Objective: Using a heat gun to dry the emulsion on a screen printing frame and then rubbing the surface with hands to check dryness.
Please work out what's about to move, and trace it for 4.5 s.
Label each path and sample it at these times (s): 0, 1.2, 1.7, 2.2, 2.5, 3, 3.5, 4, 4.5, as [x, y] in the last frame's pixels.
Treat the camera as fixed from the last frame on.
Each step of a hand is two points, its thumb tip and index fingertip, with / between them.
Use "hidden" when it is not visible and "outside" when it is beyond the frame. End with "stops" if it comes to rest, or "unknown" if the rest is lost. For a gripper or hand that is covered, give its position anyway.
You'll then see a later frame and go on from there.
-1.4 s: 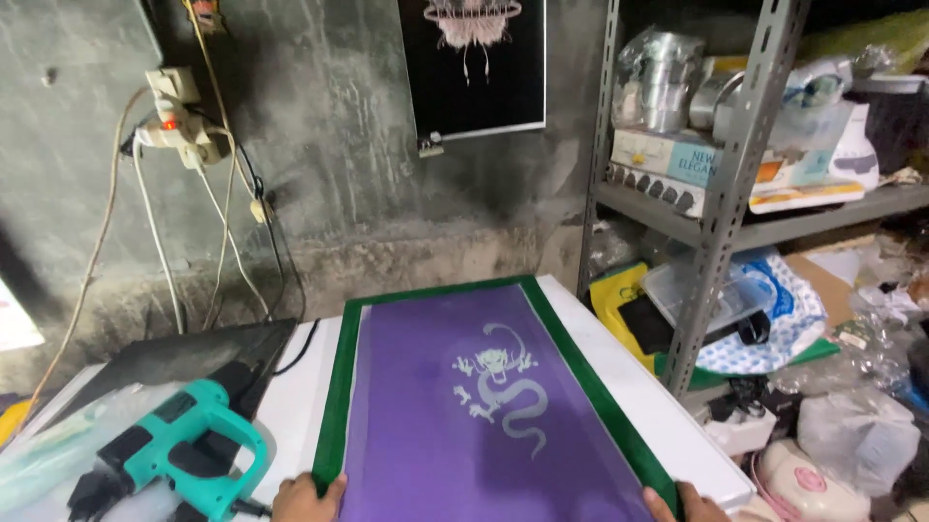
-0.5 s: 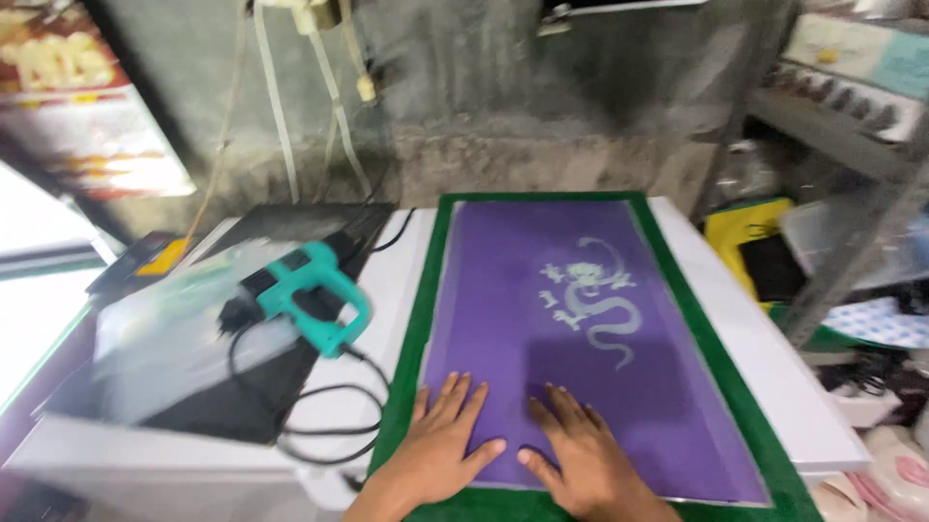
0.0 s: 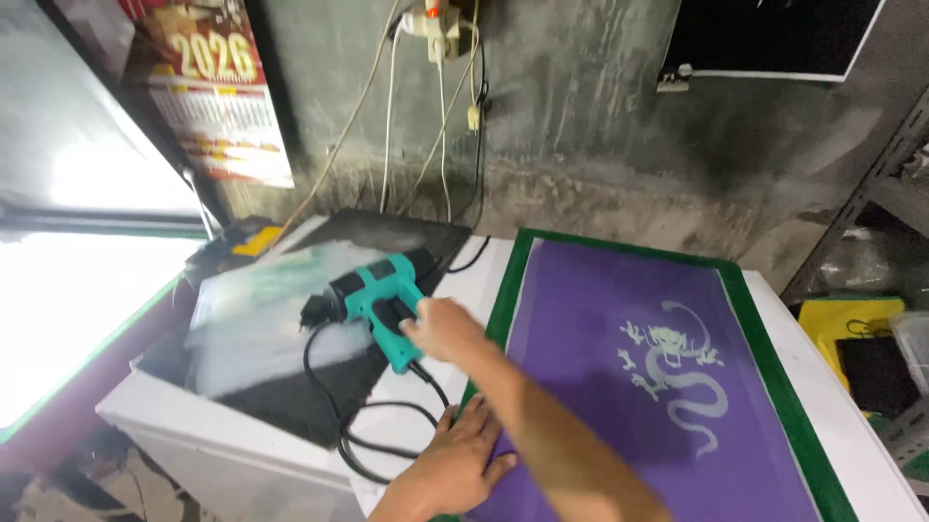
teal heat gun: [377, 294] [618, 146] [694, 208] [683, 271] [668, 289] [717, 240] [728, 243] [797, 234] [912, 267]
left hand: [510, 462]/[504, 412] [576, 284]/[537, 224] [580, 284]/[573, 259] [561, 315]/[562, 290] [538, 307]/[551, 286] [533, 356]/[537, 339] [467, 369]/[452, 379] [435, 393]/[440, 375] [387, 374]/[377, 393]
right hand: [403, 326]/[430, 331] [546, 221]/[600, 197] [839, 234]/[876, 201] [713, 326]/[734, 224] [723, 361]/[700, 261] [751, 291]/[754, 231] [724, 282]/[765, 250] [777, 280]/[819, 260] outside

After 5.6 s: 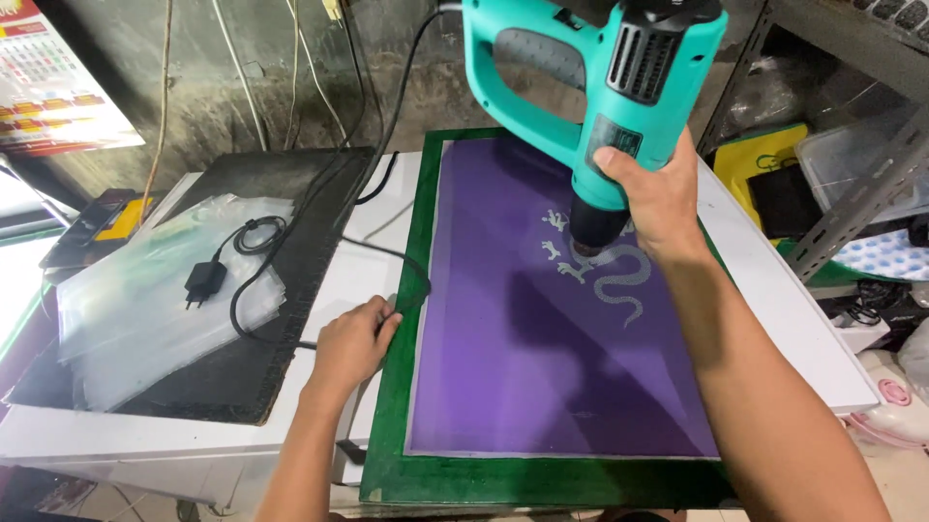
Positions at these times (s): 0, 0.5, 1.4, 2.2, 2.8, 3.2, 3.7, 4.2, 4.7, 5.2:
teal heat gun: [602, 101] [578, 127] [560, 170] [560, 143] [692, 169] [699, 115] [664, 129] [795, 190] [747, 165] [673, 196]
left hand: [392, 322]/[386, 321] [375, 313]/[373, 303] [448, 186]/[453, 199] [632, 257]/[545, 210] [504, 335]/[501, 332] [438, 460]/[455, 403] [406, 511]/[423, 514] [535, 487]/[543, 472] [423, 253]/[398, 248] [406, 263]/[397, 249]
right hand: [594, 154]/[637, 106] [573, 179]/[607, 119] [619, 209]/[596, 152] [544, 129]/[555, 167] [691, 164]/[677, 222] [723, 93]/[687, 147] [659, 130]/[643, 168] [792, 196]/[771, 240] [744, 179]/[750, 173] [663, 222]/[740, 238]

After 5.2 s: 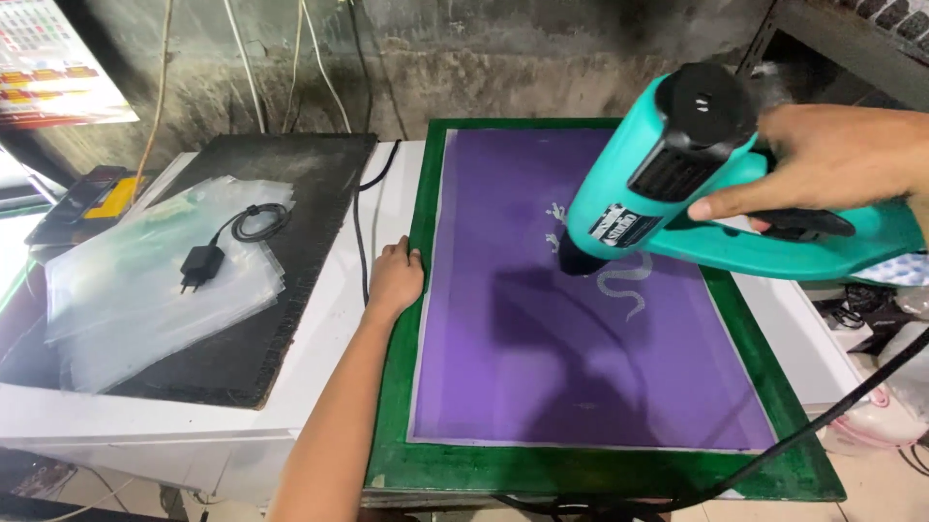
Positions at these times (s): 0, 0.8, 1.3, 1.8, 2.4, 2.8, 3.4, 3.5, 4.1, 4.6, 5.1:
teal heat gun: [697, 188] [671, 160] [682, 167] [690, 159] [667, 174] [657, 176] [664, 179] [682, 163] [804, 113] [807, 133] [609, 159]
left hand: [413, 250]/[402, 236] [413, 231]/[405, 221] [425, 223]/[409, 220] [457, 216]/[435, 219] [480, 218]/[468, 208] [447, 255]/[417, 234] [446, 255]/[418, 232] [447, 255]/[419, 231] [452, 255]/[420, 231] [443, 254]/[420, 232] [473, 256]/[494, 246]
right hand: [685, 214]/[761, 232] [672, 164]/[703, 185] [676, 169]/[743, 197] [680, 162]/[755, 188] [669, 171]/[740, 191] [647, 188]/[734, 194] [655, 187]/[720, 214] [672, 174]/[755, 176] [834, 144]/[774, 131] [832, 176]/[784, 162] [594, 217]/[581, 189]

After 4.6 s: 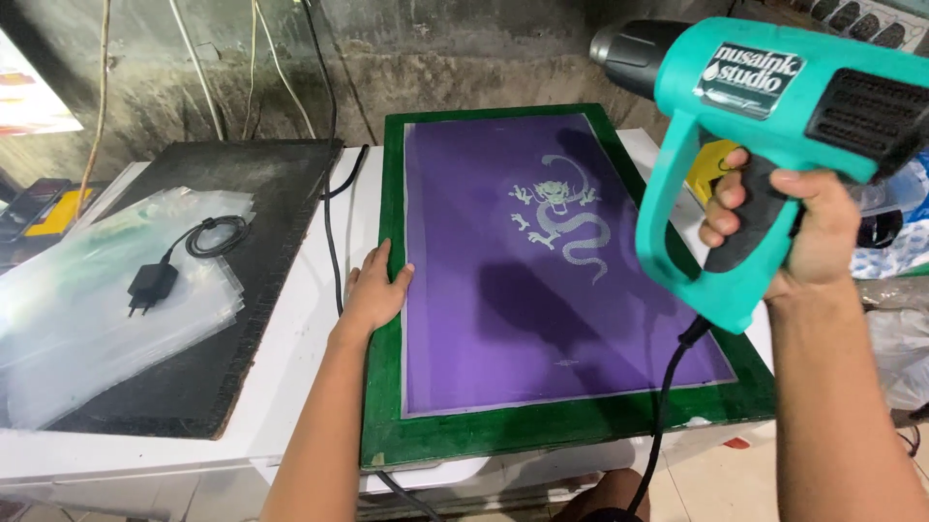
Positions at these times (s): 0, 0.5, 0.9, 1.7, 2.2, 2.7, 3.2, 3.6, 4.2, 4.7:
teal heat gun: [755, 138] [563, 167] [360, 179] [327, 246] [309, 267] [304, 276] stops
left hand: [408, 263]/[385, 240] [433, 267]/[457, 255] [350, 315]/[317, 277] [357, 414]/[364, 375] [239, 426]/[254, 387] [275, 382]/[265, 361] [477, 378]/[458, 329] [474, 379]/[455, 332] [469, 383]/[451, 338] [480, 381]/[455, 331]
right hand: [778, 181]/[734, 167] [550, 226]/[537, 197] [330, 222]/[338, 209] [294, 252]/[296, 248] [279, 259]/[290, 278] [265, 302]/[292, 311] [515, 367]/[504, 313] [579, 334]/[576, 283] [588, 345]/[583, 297] [610, 316]/[612, 272]

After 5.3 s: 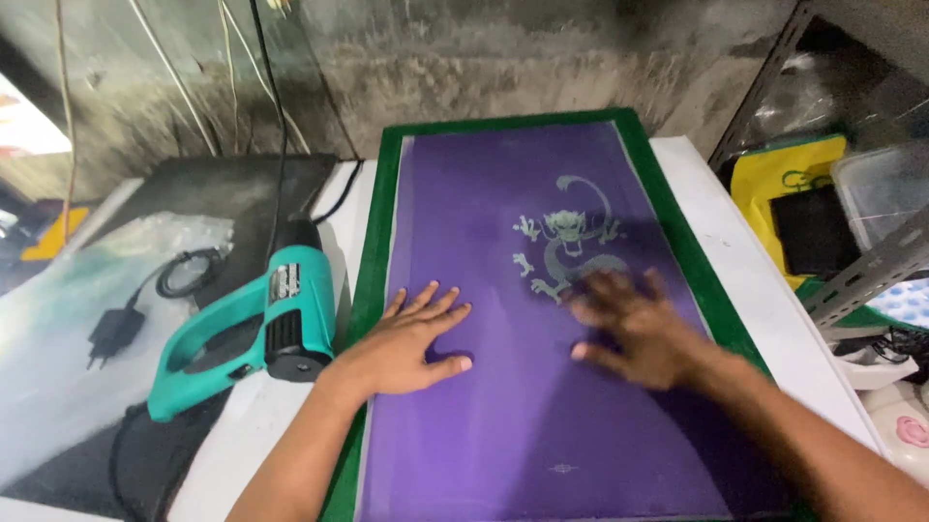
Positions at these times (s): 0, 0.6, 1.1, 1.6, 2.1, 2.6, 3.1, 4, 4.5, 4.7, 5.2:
left hand: [466, 366]/[468, 307] [461, 392]/[469, 335] [463, 398]/[477, 344] [467, 403]/[481, 343] [469, 390]/[479, 333] [468, 386]/[472, 326] stops
right hand: [579, 351]/[565, 293] [579, 377]/[565, 324] [575, 353]/[570, 302] [556, 372]/[537, 319] [548, 280]/[543, 238] [572, 230]/[551, 208] [628, 199]/[656, 188] [663, 190]/[660, 167] [634, 203]/[625, 186] stops

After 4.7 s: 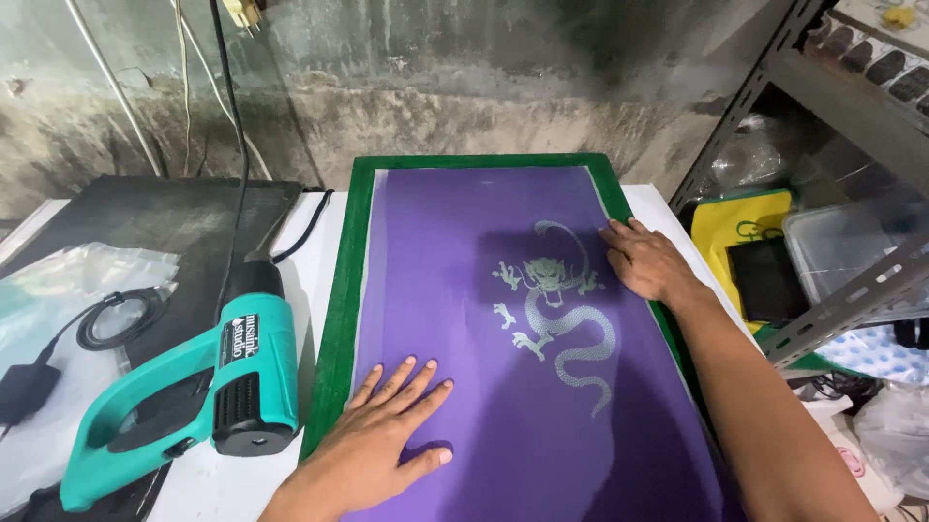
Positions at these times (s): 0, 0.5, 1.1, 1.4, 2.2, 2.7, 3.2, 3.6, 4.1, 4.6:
left hand: [446, 450]/[450, 383] [445, 451]/[449, 384] [443, 449]/[448, 383] [442, 449]/[448, 383] [450, 448]/[441, 372] [452, 442]/[450, 378] [464, 439]/[462, 369] [566, 407]/[552, 332] [696, 365]/[715, 392] outside/[462, 465]
right hand: [609, 250]/[601, 229] [612, 255]/[598, 234] [631, 245]/[615, 222] [608, 249]/[596, 227] [560, 289]/[558, 286] [730, 260]/[743, 235] [715, 283]/[718, 225] [610, 331]/[611, 281] [731, 294]/[762, 270] outside/[528, 465]

